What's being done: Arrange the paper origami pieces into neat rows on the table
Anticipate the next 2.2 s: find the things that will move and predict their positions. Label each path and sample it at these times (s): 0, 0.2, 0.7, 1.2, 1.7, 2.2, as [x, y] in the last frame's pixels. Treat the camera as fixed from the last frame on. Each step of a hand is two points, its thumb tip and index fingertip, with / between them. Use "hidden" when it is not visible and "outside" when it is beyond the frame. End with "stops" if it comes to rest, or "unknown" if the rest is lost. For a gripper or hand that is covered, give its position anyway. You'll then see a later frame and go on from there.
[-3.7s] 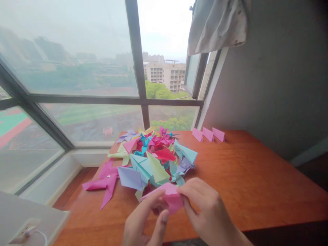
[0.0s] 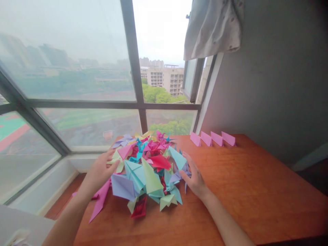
pink paper plane: [125, 150] [125, 150] [126, 148] [123, 142] [156, 167] [176, 173]
left hand: [120, 159]/[117, 152] [123, 153]/[120, 148] [123, 152]/[125, 151] [119, 154]/[119, 147] [154, 192]/[155, 173] [175, 220]/[181, 192]
right hand: [182, 171]/[183, 155] [182, 170]/[183, 156] [185, 167]/[184, 156] [185, 168]/[182, 160] [187, 179]/[184, 169] [183, 202]/[180, 184]

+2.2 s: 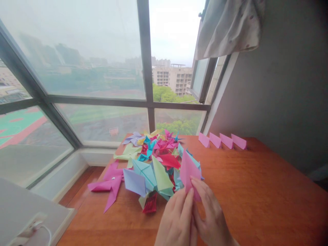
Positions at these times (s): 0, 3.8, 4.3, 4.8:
pink paper plane: [189, 172] [252, 142] stops
left hand: [187, 218]/[193, 191] [205, 226]/[209, 225] [156, 195]/[162, 193] [136, 163]/[132, 156]
right hand: [195, 201]/[192, 183] [209, 159]/[208, 156] [204, 164]/[201, 162] [204, 164]/[200, 161]

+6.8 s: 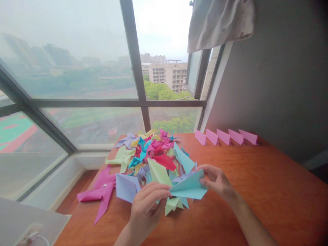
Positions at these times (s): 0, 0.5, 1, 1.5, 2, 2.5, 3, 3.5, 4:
light blue paper plane: [189, 187] [186, 184] [180, 183] [203, 156] [222, 131] [209, 131] [207, 137] stops
left hand: [166, 195]/[172, 198] [163, 193]/[170, 188] [163, 190]/[167, 189] [161, 193]/[166, 191] [162, 194]/[168, 194] [162, 195]/[167, 193] [162, 195]/[168, 193] [150, 190]/[154, 184] [144, 202]/[150, 196]
right hand: [200, 181]/[196, 174] [201, 180]/[200, 183] [196, 180]/[195, 181] [214, 162]/[214, 163] [225, 140]/[226, 142] [212, 138]/[212, 139] [217, 141]/[216, 141] [192, 160]/[190, 161] [188, 160]/[186, 156]

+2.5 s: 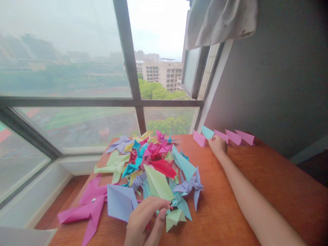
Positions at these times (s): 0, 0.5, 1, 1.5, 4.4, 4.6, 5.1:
light blue paper plane: [183, 163] [183, 163] [183, 163] [181, 162] [219, 138] stops
left hand: [164, 213]/[170, 211] [165, 214]/[171, 211] [149, 206]/[154, 198] [142, 223]/[149, 214] [155, 216]/[162, 211] [127, 200]/[136, 190] [115, 193]/[120, 193]
right hand: [211, 139]/[211, 141] [216, 143]/[215, 143] [194, 166]/[192, 167] [189, 165]/[186, 161] [227, 152]/[225, 151] [223, 159]/[220, 159] [223, 160]/[220, 159]

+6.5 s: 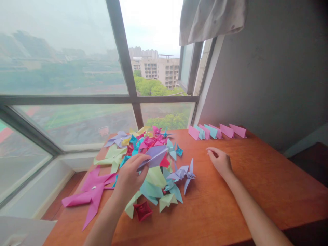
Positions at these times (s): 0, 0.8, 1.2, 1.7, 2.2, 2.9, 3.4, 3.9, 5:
light blue paper plane: [150, 191] [147, 185] [173, 176] [168, 171] [165, 172] [199, 142] [224, 124] [220, 130] [220, 130]
lavender paper plane: [155, 156] [148, 156] stops
left hand: [148, 164]/[152, 161] [132, 166]/[144, 163] [154, 177]/[160, 173] [153, 173]/[157, 173] [158, 178]/[162, 179] [150, 174]/[155, 170] [155, 175]/[161, 174] [154, 174]/[159, 173] [144, 173]/[156, 168]
right hand: [209, 151]/[206, 150] [157, 183]/[154, 186] [185, 165]/[180, 163] [184, 169]/[177, 166] [166, 176]/[167, 182] [212, 152]/[212, 153] [230, 132]/[231, 134] [229, 135]/[229, 134] [159, 181]/[161, 169]

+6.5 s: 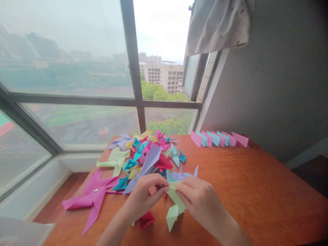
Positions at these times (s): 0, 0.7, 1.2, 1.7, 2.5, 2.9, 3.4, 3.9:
light green paper plane: [175, 191] [181, 188] [178, 187] [176, 178] [173, 187] stops
red paper plane: [163, 163] [163, 163] [164, 162] [178, 157] [174, 173] [168, 176] [178, 172] [248, 135]
left hand: [168, 187]/[170, 191] [163, 182]/[163, 182] [163, 180]/[163, 182] [161, 176]/[163, 170] [156, 172]/[155, 172] [161, 179]/[163, 179] [158, 175]/[158, 173] [159, 175]/[162, 174]
right hand: [177, 191]/[177, 195] [197, 189]/[195, 193] [170, 162]/[170, 162] [192, 152]/[189, 153] [193, 167]/[190, 169] [173, 180]/[174, 182] [198, 169]/[193, 172] [253, 144]/[254, 146]

